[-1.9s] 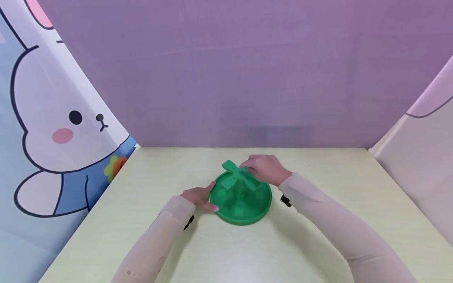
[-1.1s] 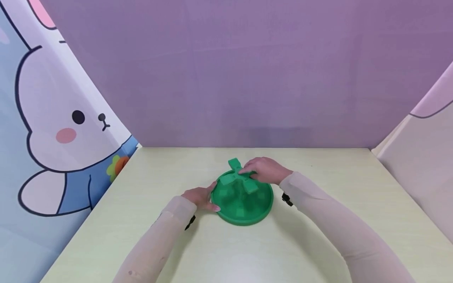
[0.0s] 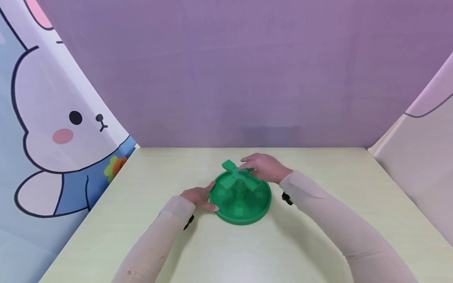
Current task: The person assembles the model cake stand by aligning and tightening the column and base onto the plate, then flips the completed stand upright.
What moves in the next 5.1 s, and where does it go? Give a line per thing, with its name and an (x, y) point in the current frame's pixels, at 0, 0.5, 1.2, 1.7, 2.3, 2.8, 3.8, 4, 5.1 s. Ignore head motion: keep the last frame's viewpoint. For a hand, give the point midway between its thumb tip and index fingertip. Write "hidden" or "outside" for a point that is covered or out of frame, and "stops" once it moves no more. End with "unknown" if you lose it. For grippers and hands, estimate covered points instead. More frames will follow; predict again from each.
green round cake stand plate: (240, 200) (240, 200) (240, 200) (240, 200) (240, 200) (240, 200) (240, 198) (239, 198) (244, 191)
green cross-shaped stand base: (239, 174) (239, 174) (240, 174) (239, 173) (239, 172) (239, 172) (239, 172) (240, 173) (244, 163)
left hand: (215, 195) (215, 195) (215, 195) (215, 195) (215, 188) (209, 181) (214, 191) (213, 192) (214, 184)
right hand: (244, 172) (241, 174) (243, 173) (245, 172) (256, 162) (267, 169) (262, 187) (262, 186) (268, 178)

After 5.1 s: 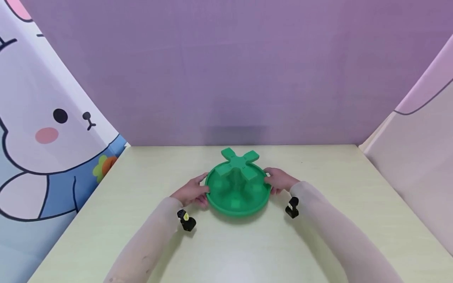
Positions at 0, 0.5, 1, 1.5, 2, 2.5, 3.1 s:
green round cake stand plate: (238, 190) (233, 186) (237, 184) (237, 185) (235, 183) (232, 170) (239, 162)
green cross-shaped stand base: (238, 162) (234, 158) (236, 153) (232, 149) (232, 144) (229, 134) (239, 132)
left hand: (208, 183) (204, 176) (206, 177) (204, 178) (202, 176) (203, 166) (200, 161)
right hand: (262, 177) (261, 173) (267, 172) (269, 180) (266, 177) (263, 168) (268, 163)

